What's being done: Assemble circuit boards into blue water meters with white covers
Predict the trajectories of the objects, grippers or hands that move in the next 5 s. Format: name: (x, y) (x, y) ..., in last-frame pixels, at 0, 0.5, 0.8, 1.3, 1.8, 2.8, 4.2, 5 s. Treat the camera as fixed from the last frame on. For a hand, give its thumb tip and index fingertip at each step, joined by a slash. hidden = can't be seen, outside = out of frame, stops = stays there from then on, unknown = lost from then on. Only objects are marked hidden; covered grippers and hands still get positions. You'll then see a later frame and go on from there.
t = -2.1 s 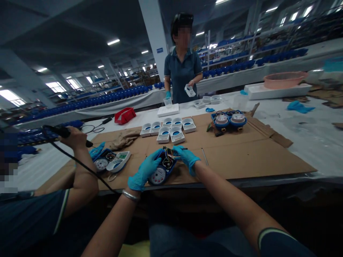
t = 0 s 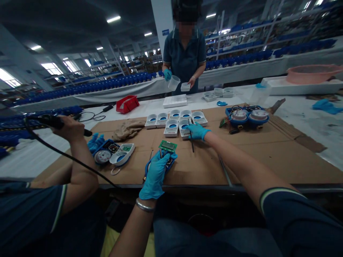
thin black rod tool: (191, 136) (199, 142) (198, 154) (221, 167) (224, 168) (225, 168) (227, 167) (197, 157)
green wired circuit board: (168, 146) (168, 146) (174, 149) (187, 153) (186, 157) (186, 158) (187, 157) (183, 149)
white meter cover: (185, 129) (193, 145) (191, 148) (191, 158) stops
left hand: (170, 153)/(170, 151) (170, 154)/(170, 150) (176, 156)/(176, 156) (180, 163)/(184, 162) (179, 165)/(180, 161) (179, 166)/(178, 164) (180, 166)/(178, 165) (182, 154)/(183, 155)
right hand: (188, 138)/(185, 129) (195, 139)/(197, 134) (195, 150)/(195, 146) (197, 151)/(196, 157) (193, 157)/(190, 156) (194, 158)/(191, 157) (194, 157)/(191, 156) (190, 152)/(185, 151)

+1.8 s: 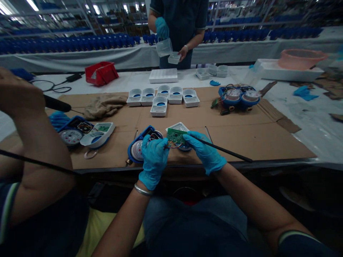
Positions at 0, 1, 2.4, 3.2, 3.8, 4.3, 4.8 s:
thin black rod tool: (219, 148) (219, 147) (221, 147) (187, 137) (187, 136) (186, 139) (186, 139)
green wired circuit board: (176, 136) (176, 138) (177, 137) (173, 129) (177, 134) (176, 133) (177, 131)
left hand: (167, 146)/(168, 142) (167, 147)/(166, 145) (168, 147)/(167, 146) (171, 133)/(172, 135) (187, 151)/(188, 148) (184, 152)/(185, 150) (173, 144)/(173, 138)
right hand: (185, 137)/(181, 136) (186, 137)/(181, 137) (186, 136)/(182, 135) (180, 131)/(174, 131) (182, 130)/(181, 131) (181, 132)/(180, 134) unknown

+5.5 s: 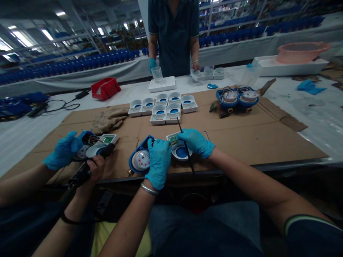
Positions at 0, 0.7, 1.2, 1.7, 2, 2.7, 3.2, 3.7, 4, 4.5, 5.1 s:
thin black rod tool: (186, 146) (185, 144) (199, 140) (219, 132) (220, 132) (205, 141) (209, 130) (196, 120) (199, 121) (199, 122) (203, 120)
green wired circuit board: (174, 140) (174, 135) (174, 131) (179, 130) (178, 130) (183, 137) (178, 138) (175, 137) (175, 138) (175, 137) (177, 135)
left hand: (171, 145)/(170, 147) (175, 140)/(175, 141) (169, 131)/(171, 132) (175, 133)/(174, 131) (174, 134)/(173, 131) (181, 143)/(183, 142) (174, 143)/(175, 144) (171, 145)/(172, 149) (171, 146)/(173, 149) (169, 146)/(171, 149) (173, 144)/(173, 144)
right hand: (180, 141)/(180, 140) (180, 137)/(179, 137) (188, 128)/(184, 118) (201, 126)/(196, 126) (202, 126)/(201, 129) (189, 134)/(184, 134) (188, 129)/(184, 129) (178, 126)/(182, 131) (177, 127)/(180, 132) (177, 127)/(181, 132) (183, 127)/(185, 133)

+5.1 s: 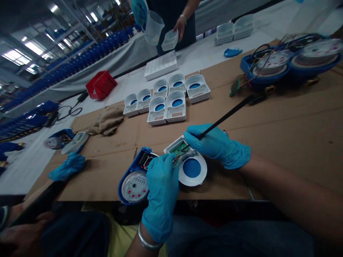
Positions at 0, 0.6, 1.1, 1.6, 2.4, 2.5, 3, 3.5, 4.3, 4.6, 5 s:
thin black rod tool: (221, 120) (196, 122) (190, 121) (193, 134) (207, 138) (204, 138) (205, 138) (212, 135) (218, 128) (207, 127) (204, 128)
green wired circuit board: (180, 148) (179, 151) (177, 153) (175, 156) (175, 160) (174, 160) (174, 161) (174, 161) (175, 159) (173, 157) (173, 156)
left hand: (175, 162)/(175, 160) (171, 164)/(174, 165) (170, 168)/(174, 165) (159, 189)/(164, 172) (179, 182)/(174, 166) (179, 182)/(174, 166) (180, 182)/(174, 166) (180, 182)/(175, 166) stops
right hand: (187, 135)/(192, 143) (182, 137)/(183, 141) (179, 138)/(181, 141) (181, 143)/(183, 146) (177, 146)/(185, 152) (176, 147)/(184, 153) (176, 147)/(183, 153) (178, 144)/(188, 152) (184, 137)/(190, 146) (175, 141)/(184, 147) (175, 143)/(182, 149)

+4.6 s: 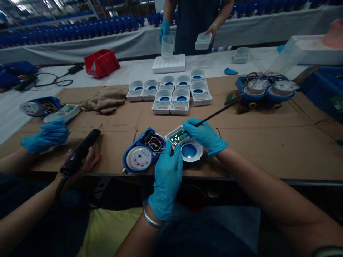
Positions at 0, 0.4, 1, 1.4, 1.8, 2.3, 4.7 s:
thin black rod tool: (211, 116) (208, 117) (210, 115) (214, 113) (193, 111) (198, 112) (178, 148)
green wired circuit board: (178, 137) (178, 137) (178, 136) (178, 137) (176, 138) (177, 138) (113, 119)
white meter cover: (185, 146) (185, 146) (186, 145) (186, 145) (183, 146) (184, 146) (109, 127)
left hand: (179, 157)/(180, 145) (180, 157)/(180, 145) (180, 157)/(180, 145) (180, 156)/(181, 145) (180, 156)/(181, 143) (181, 157)/(182, 143) (134, 165)/(129, 149)
right hand: (184, 123)/(189, 131) (182, 126)/(186, 132) (185, 123)/(188, 130) (188, 120)/(189, 128) (165, 114)/(168, 124) (170, 114)/(172, 125) (166, 139)/(163, 128)

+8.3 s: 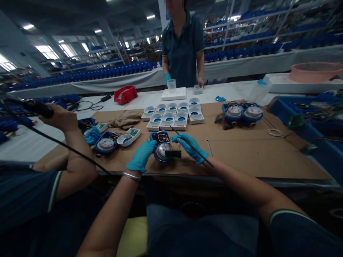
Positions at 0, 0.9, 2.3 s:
thin black rod tool: (194, 148) (179, 139) (213, 139)
green wired circuit board: (173, 153) (165, 135) (185, 133)
right hand: (178, 140)/(174, 140) (177, 146)/(171, 143) (191, 129)/(190, 136)

